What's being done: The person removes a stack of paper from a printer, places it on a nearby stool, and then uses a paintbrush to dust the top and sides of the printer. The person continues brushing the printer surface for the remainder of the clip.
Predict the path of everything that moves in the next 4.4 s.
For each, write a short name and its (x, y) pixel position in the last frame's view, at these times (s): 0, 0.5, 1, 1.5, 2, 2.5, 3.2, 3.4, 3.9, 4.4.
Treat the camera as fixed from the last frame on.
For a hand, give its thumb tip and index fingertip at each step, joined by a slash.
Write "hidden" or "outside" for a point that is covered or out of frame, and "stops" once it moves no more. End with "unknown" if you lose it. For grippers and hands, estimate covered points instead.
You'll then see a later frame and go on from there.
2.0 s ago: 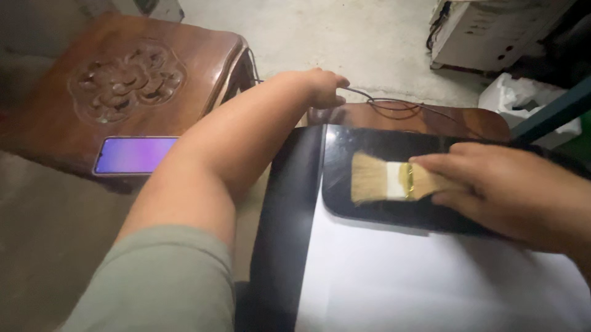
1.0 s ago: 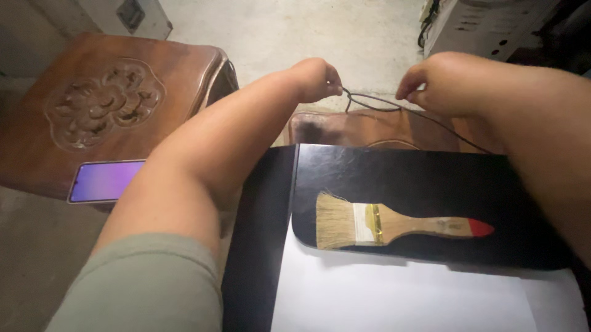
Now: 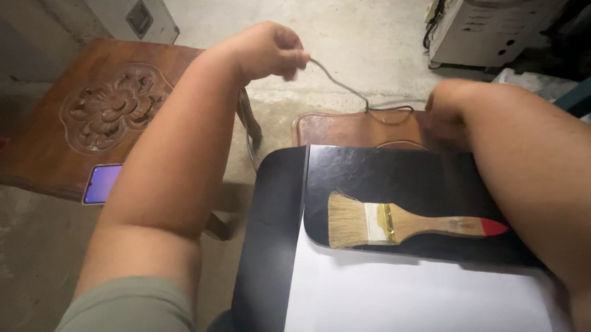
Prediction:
black power cable: (346, 88) (337, 67) (382, 80) (263, 138) (262, 97) (280, 60) (343, 32) (359, 32) (284, 0) (310, 103)
left hand: (305, 59)/(301, 65) (265, 29)/(265, 35) outside (249, 69)/(245, 59) (265, 103)/(266, 93) (275, 79)/(277, 60) (305, 50)/(320, 45) (318, 43)/(331, 38) (256, 31)/(276, 5) (266, 139)/(295, 112)
right hand: (446, 117)/(420, 109) (488, 95)/(485, 61) (499, 69)/(503, 56) (486, 71)/(487, 44) (462, 105)/(451, 78) (461, 98)/(439, 86) (457, 108)/(435, 95) (456, 110)/(431, 97) (441, 94)/(442, 80) (314, 69)/(311, 72)

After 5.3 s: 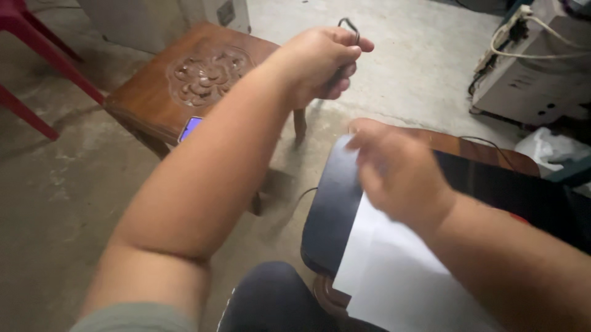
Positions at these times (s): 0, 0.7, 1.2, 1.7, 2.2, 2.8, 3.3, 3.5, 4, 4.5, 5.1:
wooden paintbrush with red tip: (463, 209) (463, 209) (463, 209) (463, 209) (463, 209) (463, 209) (463, 209) (463, 207) outside outside outside
black power cable: (349, 28) (392, 76) (444, 112) (502, 146) stops
glossy black printer lid: (485, 184) (485, 184) (485, 184) (485, 184) (485, 184) (485, 184) (485, 184) (485, 184) (485, 184) (497, 208) (549, 214)
left hand: (359, 51)/(371, 49) (337, 111)/(357, 107) (347, 124)/(359, 103) (342, 147)/(342, 131) (366, 200)/(361, 164) (396, 216)/(385, 169) (392, 216)/(386, 172) (388, 214)/(384, 172) (394, 227)/(400, 186) (399, 216)/(403, 168) (422, 192)/(433, 167)
right hand: (364, 154)/(351, 120) (402, 117)/(421, 83) (510, 131)/(550, 95) (564, 187)/(568, 181) outside outside (503, 233)/(516, 199) (483, 222)/(486, 198) outside outside outside

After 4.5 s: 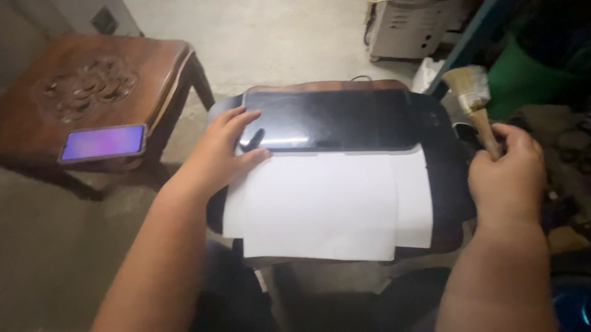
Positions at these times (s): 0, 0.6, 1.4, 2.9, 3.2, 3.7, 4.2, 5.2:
wooden paintbrush with red tip: (478, 114) (532, 128) (540, 137) (331, 149) stops
stack of white paper: (320, 203) (320, 203) (320, 203) (320, 203) (306, 187) (334, 122) (331, 67) (320, 6)
long white paper sheet: (413, 198) (413, 198) (413, 198) (413, 198) (413, 198) (413, 198) (413, 198) (326, 101)
glossy black printer lid: (328, 120) (348, 107) (334, 59) (291, 65) stops
left hand: (266, 157)/(256, 113) (268, 127)/(266, 101) (262, 80)/(243, 47) (238, 248)/(266, 201) (235, 216)/(249, 185) (269, 93)/(273, 84) (275, 71)/(267, 81) (255, 10)/(273, 29)
right hand: (488, 154)/(499, 129) (517, 164)/(533, 141) (520, 170)/(529, 145) (406, 219)/(388, 180) (377, 233)/(380, 172) (386, 182)/(414, 139) (334, 241)/(337, 186) (398, 142)/(398, 124)

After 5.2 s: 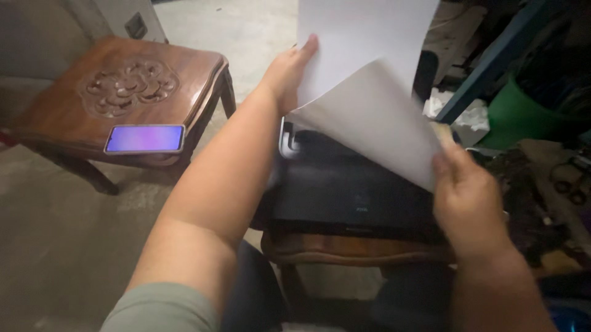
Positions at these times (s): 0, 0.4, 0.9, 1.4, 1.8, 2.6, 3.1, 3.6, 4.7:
stack of white paper: (365, 39) (344, 32) (371, 120) (368, 162) (361, 178) (393, 196) (383, 203) (416, 231) (405, 237)
long white paper sheet: (374, 120) (493, 44) (381, 120) (366, 153) (360, 172) (397, 197) (393, 204) (425, 231) (412, 237)
left hand: (314, 36)/(321, 53) outside (337, 107)/(340, 97) (310, 124)/(324, 119) (313, 158)/(317, 145) (259, 156)/(285, 154) (315, 192)/(322, 162) (333, 215)/(351, 197) (330, 214)/(338, 205)
right hand: (438, 161)/(436, 146) (489, 112)/(523, 63) (336, 181)/(333, 145) (417, 151)/(424, 140) (407, 226)/(415, 206) (458, 220)/(454, 188) (482, 241)/(467, 211) (517, 247)/(512, 224) (498, 263)/(487, 243)

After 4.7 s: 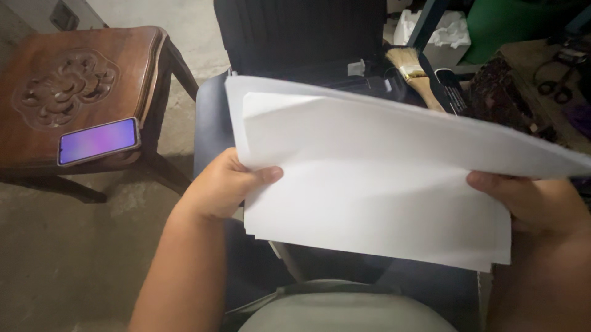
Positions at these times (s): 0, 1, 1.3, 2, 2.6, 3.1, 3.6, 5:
stack of white paper: (379, 175) (377, 181) (374, 206) (332, 184) (28, 83) (83, 55) (93, 54) (83, 76)
long white paper sheet: (379, 175) (377, 181) (374, 206) (333, 184) hidden hidden hidden hidden
left hand: (280, 173)/(290, 161) (273, 175)/(287, 149) (258, 173)/(268, 165) (200, 170)/(224, 171) (45, 158)/(67, 147) (75, 82)/(86, 86) (90, 96)/(96, 96) (247, 161)/(248, 148)
right hand: (468, 181)/(457, 163) (494, 170)/(479, 158) (470, 176)/(454, 162) (474, 129)/(454, 131) (422, 145)/(404, 139) (422, 146)/(405, 143) (421, 146)/(403, 145) (467, 180)/(447, 174)

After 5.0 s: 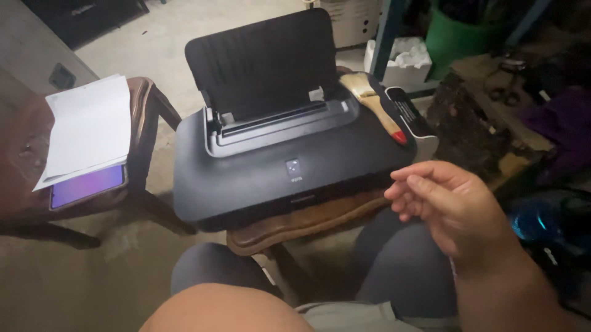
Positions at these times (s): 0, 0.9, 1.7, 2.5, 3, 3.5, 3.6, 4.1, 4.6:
wooden paintbrush with red tip: (373, 105) (373, 105) (379, 101) (395, 84) (270, 83) (392, 69) (368, 58) (192, 103) (295, 98)
glossy black printer lid: (263, 60) (263, 60) (270, 61) (279, 115) stops
left hand: (208, 179)/(210, 168) (326, 213)/(316, 197) (181, 56)/(183, 57) (218, 148)/(202, 125) (191, 146)/(166, 124) (190, 143)/(167, 127) (190, 143)/(167, 127) (190, 144)/(170, 130) (190, 144)/(172, 129)
right hand: (414, 179)/(397, 175) (398, 139)/(393, 134) (391, 128)/(400, 109) (423, 78)/(440, 75) (290, 65)/(299, 54) (414, 54)/(399, 55) (391, 52)/(378, 53) (183, 99)/(193, 100) (312, 55)/(313, 63)

